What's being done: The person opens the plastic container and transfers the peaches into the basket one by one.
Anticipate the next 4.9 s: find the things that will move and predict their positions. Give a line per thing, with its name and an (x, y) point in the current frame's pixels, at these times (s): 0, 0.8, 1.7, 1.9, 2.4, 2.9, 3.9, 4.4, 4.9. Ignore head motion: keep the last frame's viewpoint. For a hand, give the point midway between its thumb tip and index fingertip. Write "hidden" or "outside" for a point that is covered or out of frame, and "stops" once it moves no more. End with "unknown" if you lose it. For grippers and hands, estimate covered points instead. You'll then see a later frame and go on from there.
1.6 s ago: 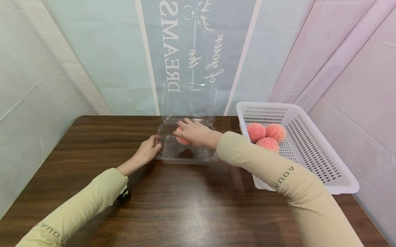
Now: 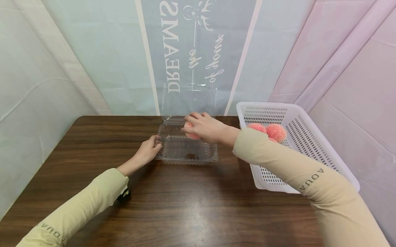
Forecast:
pink peach: (193, 130) (197, 128) (204, 128) (206, 129) (209, 128) (214, 127) (226, 125) (235, 124) (242, 123)
right hand: (194, 134) (198, 131) (204, 132) (204, 132) (209, 131) (212, 132) (223, 128) (236, 128) (245, 129)

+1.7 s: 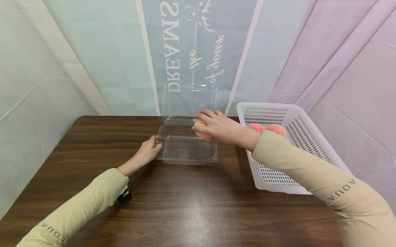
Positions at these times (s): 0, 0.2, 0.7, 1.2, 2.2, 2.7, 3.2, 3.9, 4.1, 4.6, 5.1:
pink peach: (204, 128) (206, 129) (210, 128) (214, 128) (226, 126) (235, 125) (242, 123) (251, 122) (255, 123) (261, 123) (267, 124)
right hand: (205, 133) (205, 132) (210, 132) (213, 132) (224, 129) (236, 129) (245, 129) (253, 125) (255, 127) (261, 125) (268, 126)

